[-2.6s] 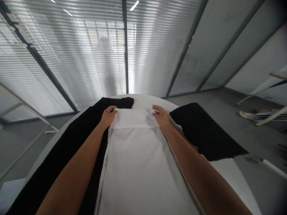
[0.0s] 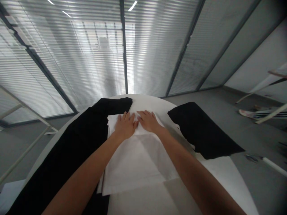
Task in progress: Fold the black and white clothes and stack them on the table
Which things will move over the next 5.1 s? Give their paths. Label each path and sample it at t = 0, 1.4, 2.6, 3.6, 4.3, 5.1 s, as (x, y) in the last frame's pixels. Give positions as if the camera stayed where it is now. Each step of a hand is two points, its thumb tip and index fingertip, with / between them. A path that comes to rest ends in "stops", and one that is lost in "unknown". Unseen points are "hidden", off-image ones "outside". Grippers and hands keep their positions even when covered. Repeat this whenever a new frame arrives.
white garment: (138, 152) (137, 153) (135, 152) (134, 151) (136, 155) (139, 179)
left hand: (137, 121)/(135, 113) (131, 120)/(128, 115) (116, 116)/(116, 117) (115, 117)/(116, 116) (106, 131)/(115, 121) outside/(120, 194)
right hand: (140, 116)/(138, 111) (141, 117)/(140, 114) (144, 115)/(143, 114) (144, 116)/(144, 114) (158, 121)/(155, 120) (180, 187)/(173, 190)

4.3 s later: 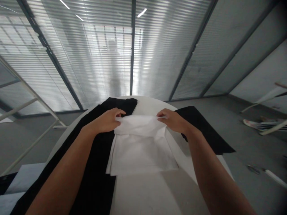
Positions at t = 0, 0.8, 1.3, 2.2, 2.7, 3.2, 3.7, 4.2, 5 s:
white garment: (141, 143) (142, 160) (144, 162) (140, 157) (140, 159) (142, 160) (143, 162) (142, 165) (147, 175)
left hand: (118, 122)/(125, 115) (114, 181)/(127, 170) (128, 167)/(133, 158) (125, 145)/(123, 137) (120, 144)/(119, 140) (121, 144)/(121, 139) (122, 145)/(121, 141) (125, 148)/(124, 145) (108, 139)/(110, 134)
right hand: (160, 118)/(157, 118) (174, 169)/(168, 171) (159, 152)/(155, 150) (154, 143)/(155, 134) (156, 144)/(157, 138) (160, 142)/(162, 139) (164, 143)/(165, 140) (152, 152)/(151, 139) (155, 164)/(158, 153)

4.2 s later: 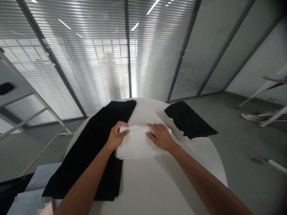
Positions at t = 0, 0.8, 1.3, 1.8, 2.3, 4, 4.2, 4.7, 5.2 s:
white garment: (142, 142) (147, 147) (174, 119) (179, 117) (183, 116) (188, 117) stops
black T-shirt with pink lettering: (95, 142) (95, 142) (95, 142) (95, 142) (95, 142) (99, 148) stops
left hand: (129, 129)/(128, 128) (115, 130)/(116, 127) (114, 129)/(115, 127) (114, 129)/(115, 127) (114, 130)/(115, 127) (76, 148)/(74, 150) (76, 152)/(75, 150) (82, 149)/(84, 147) (128, 135)/(130, 133)
right hand: (149, 133)/(148, 125) (151, 138)/(153, 133) (176, 110)/(179, 108) unknown

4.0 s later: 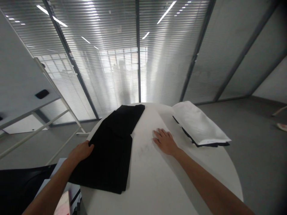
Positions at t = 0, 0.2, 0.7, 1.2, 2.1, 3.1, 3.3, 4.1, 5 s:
black T-shirt with pink lettering: (110, 146) (110, 146) (110, 146) (110, 146) (128, 153) (128, 149) (128, 149) (131, 149) (134, 151)
left hand: (92, 144)/(90, 145) (92, 147)/(91, 146) (97, 144)/(99, 144) (136, 135)/(138, 134) (137, 131)/(140, 127) (120, 135)/(121, 129) (120, 135)/(121, 129) (122, 137)/(122, 130) (127, 139)/(126, 141)
right hand: (155, 139)/(154, 132) (156, 139)/(154, 132) (155, 139)/(155, 132) (155, 140)/(154, 133) (158, 136)/(157, 131) (151, 146)/(148, 136) (151, 145)/(152, 134) (155, 142)/(163, 139) (157, 137)/(160, 131)

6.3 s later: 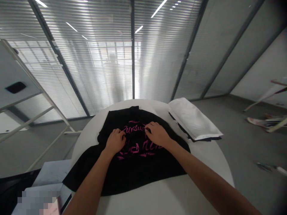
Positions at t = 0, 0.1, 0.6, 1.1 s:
left hand: (124, 136)/(126, 135) (124, 136)/(126, 134) (116, 127)/(115, 123) (113, 125)/(111, 122)
right hand: (146, 130)/(145, 129) (143, 128)/(141, 126) (143, 130)/(141, 127) (144, 127)/(143, 121)

